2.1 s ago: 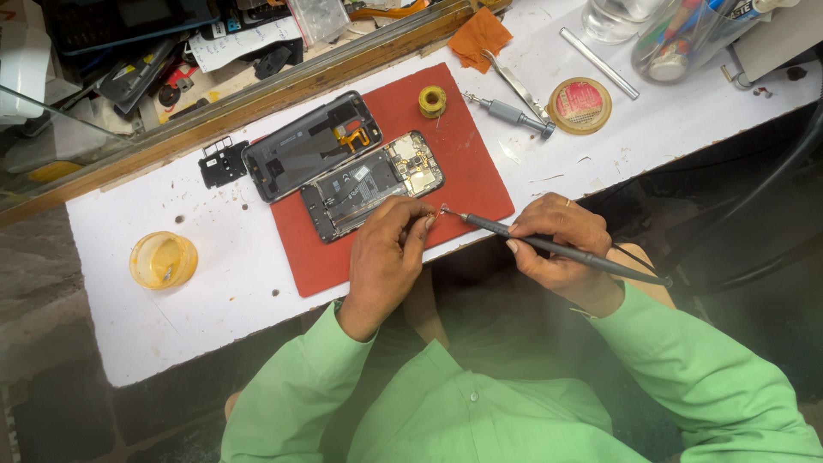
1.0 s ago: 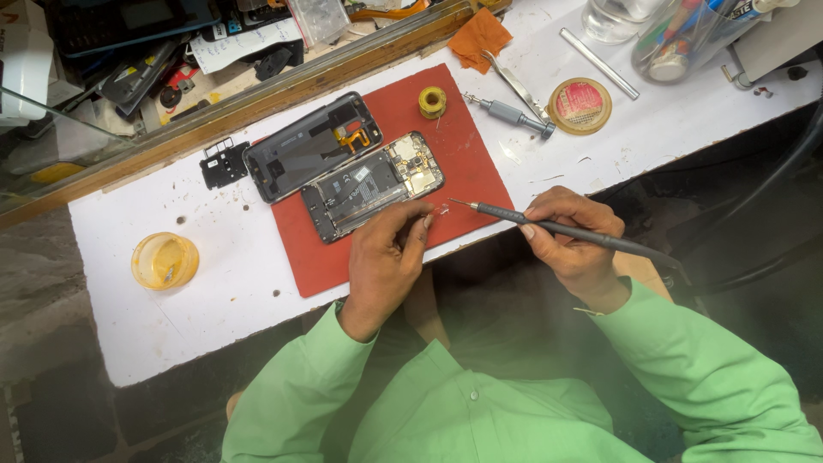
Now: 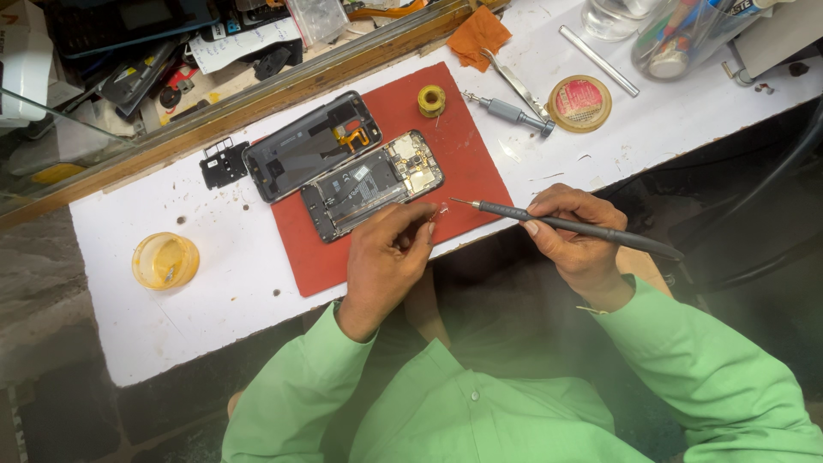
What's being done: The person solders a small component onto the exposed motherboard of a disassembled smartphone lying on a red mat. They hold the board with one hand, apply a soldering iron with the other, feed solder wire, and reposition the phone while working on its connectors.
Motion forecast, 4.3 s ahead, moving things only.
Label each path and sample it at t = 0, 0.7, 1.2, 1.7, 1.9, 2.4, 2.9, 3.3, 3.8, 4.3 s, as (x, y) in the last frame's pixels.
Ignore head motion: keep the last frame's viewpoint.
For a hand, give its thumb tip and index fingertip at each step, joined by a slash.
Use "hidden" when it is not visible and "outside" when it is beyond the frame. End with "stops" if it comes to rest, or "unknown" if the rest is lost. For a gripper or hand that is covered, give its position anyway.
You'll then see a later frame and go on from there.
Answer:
dark grey soldering iron: (553, 223) (552, 225) (547, 235) (544, 239) (544, 239) (544, 240) (544, 240) (541, 241) (541, 240) (534, 267)
right hand: (528, 224)/(533, 210) (525, 227)/(531, 217) (520, 237)/(525, 224) (517, 238)/(522, 225) (515, 239)/(520, 225) (515, 241)/(521, 227) (517, 238)/(522, 226) (515, 240)/(521, 228) (517, 238)/(523, 228) (506, 255)/(516, 245)

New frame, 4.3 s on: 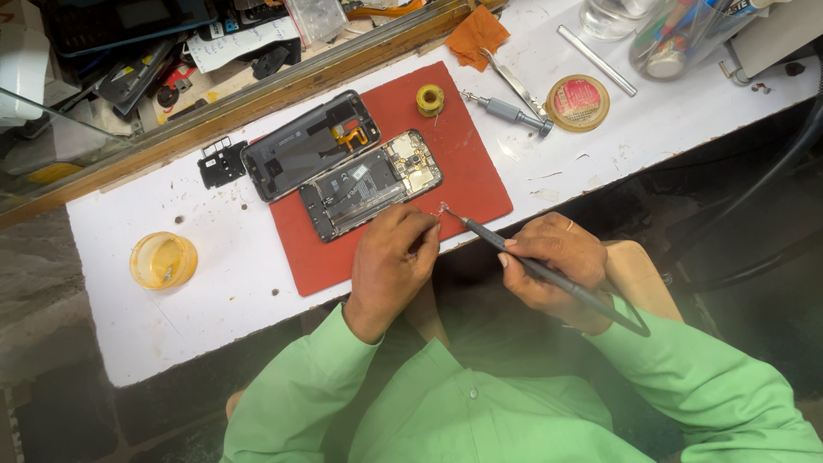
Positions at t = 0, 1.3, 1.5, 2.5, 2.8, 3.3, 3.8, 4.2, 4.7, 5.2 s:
dark grey soldering iron: (532, 265) (540, 261) (535, 262) (525, 270) (527, 269) (527, 269) (525, 273) (538, 260) (537, 256) (574, 189)
right hand: (505, 253)/(515, 243) (508, 249)/(519, 240) (505, 250)/(516, 240) (500, 257)/(512, 249) (501, 255)/(511, 247) (499, 255)/(511, 250) (499, 255)/(509, 250) (509, 249)/(519, 239) (519, 242)/(522, 238) (554, 183)/(554, 192)

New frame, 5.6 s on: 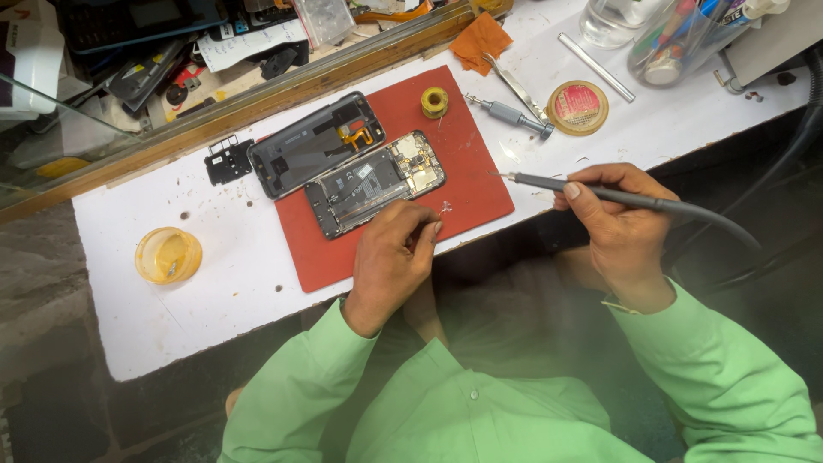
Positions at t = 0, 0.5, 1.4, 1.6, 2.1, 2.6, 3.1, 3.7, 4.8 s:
dark grey soldering iron: (599, 193) (543, 146) (538, 143) (538, 143) (537, 142) (541, 138) (556, 149) (556, 149) (550, 236)
right hand: (571, 185)/(576, 175) (508, 142)/(510, 130) (502, 140)/(504, 126) (500, 140)/(503, 126) (500, 139)/(502, 126) (503, 137)/(506, 126) (523, 145)/(525, 136) (525, 145)/(526, 136) (519, 232)/(522, 217)

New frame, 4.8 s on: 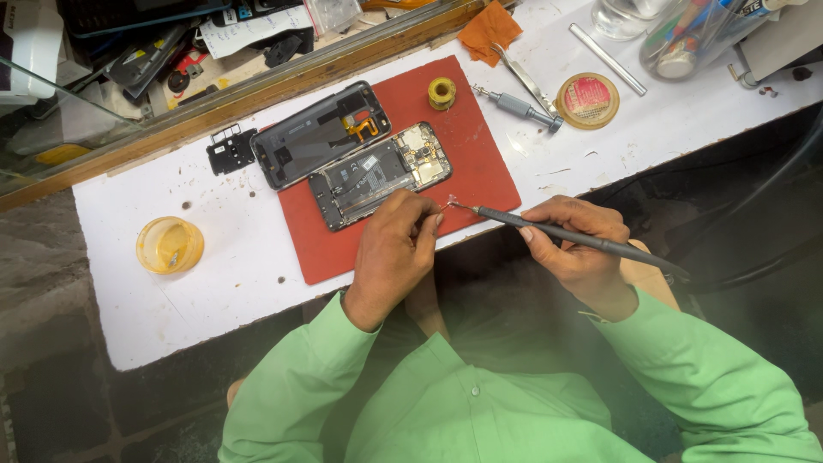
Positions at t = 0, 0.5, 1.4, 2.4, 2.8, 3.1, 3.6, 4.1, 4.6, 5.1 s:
dark grey soldering iron: (553, 231) (550, 234) (543, 244) (539, 257) stops
right hand: (522, 228)/(526, 212) (520, 231)/(524, 215) (514, 239)/(522, 223) (514, 246)/(519, 234) stops

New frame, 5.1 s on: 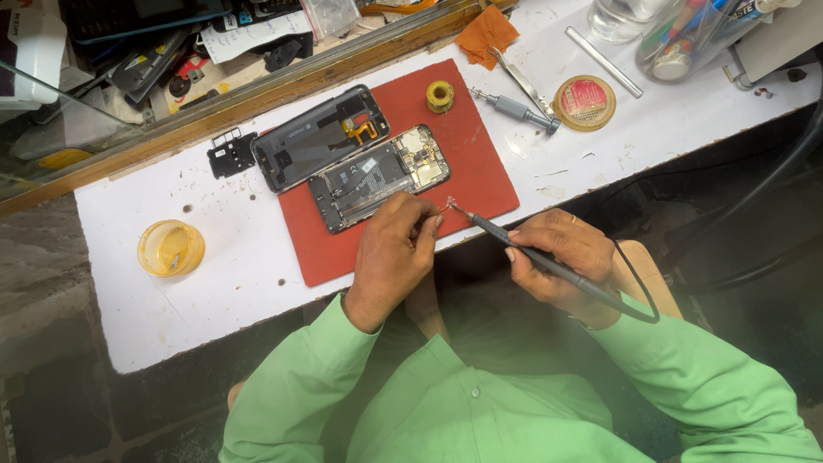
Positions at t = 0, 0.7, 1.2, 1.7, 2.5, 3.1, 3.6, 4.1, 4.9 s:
dark grey soldering iron: (536, 257) (540, 256) (539, 256) (536, 258) (538, 258) (547, 249) (561, 224) (576, 213) (504, 193)
phone body with exposed motherboard: (378, 177) (378, 177) (378, 177) (378, 177) (378, 177) (378, 177) (378, 177) (378, 177) (386, 195)
short thin wire piece: (442, 211) (442, 212) (442, 212) (442, 212) (442, 212) (439, 207) (429, 197) (417, 185) hidden
left hand: (437, 219)/(435, 216) (437, 220)/(435, 216) (438, 221)/(434, 215) (437, 221)/(435, 217) (436, 221)/(438, 219) (435, 219)/(435, 215) (424, 204)/(423, 198) (413, 196)/(415, 184) (368, 236)/(342, 199)
right hand: (510, 247)/(513, 235) (513, 244)/(518, 233) (510, 245)/(516, 233) (511, 248)/(514, 236) (511, 247)/(516, 235) (518, 237)/(526, 226) (538, 215)/(547, 203) (553, 204)/(560, 191) (478, 202)/(483, 181)

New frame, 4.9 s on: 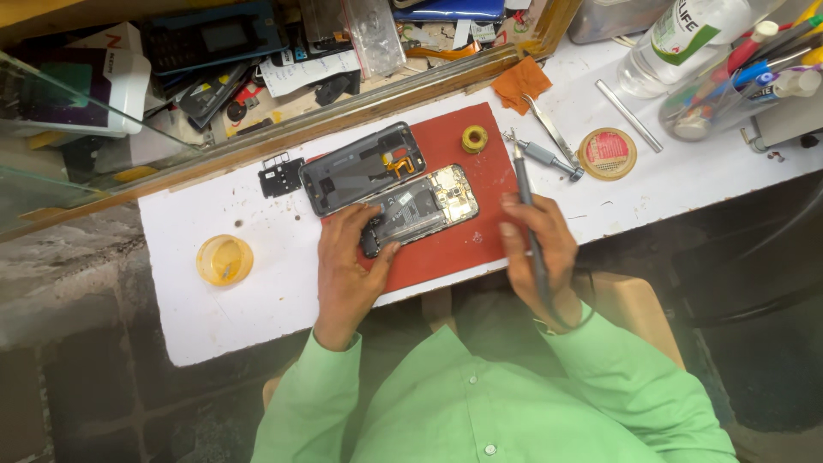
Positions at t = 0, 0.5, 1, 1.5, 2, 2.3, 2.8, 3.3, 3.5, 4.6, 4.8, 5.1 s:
dark grey soldering iron: (530, 219) (508, 220) (510, 236) (511, 234) (510, 236) (506, 241) (519, 237) (521, 230) (513, 231) (497, 225) (497, 228) (489, 229)
phone body with exposed motherboard: (417, 211) (422, 215) (418, 221) (418, 220) (418, 222) (412, 232) (411, 231) (407, 229) stops
left hand: (394, 246)/(373, 210) (408, 258)/(373, 205) (406, 274)/(370, 225) (354, 233)/(364, 216) (361, 234)/(371, 218) (356, 253)/(366, 235) (389, 237)/(401, 224) (445, 234)/(436, 191) (451, 258)/(433, 185) (448, 263)/(432, 189) (449, 262)/(435, 192) (448, 264)/(431, 185)
right hand: (504, 224)/(511, 205) (472, 234)/(488, 205) (470, 251)/(488, 230) (473, 248)/(490, 227) (472, 250)/(490, 230) (470, 258)/(487, 240) (481, 251)/(497, 234) (481, 244)/(500, 226) (473, 246)/(492, 224) (455, 243)/(478, 217) (457, 245)/(478, 221) (455, 247)/(472, 224)

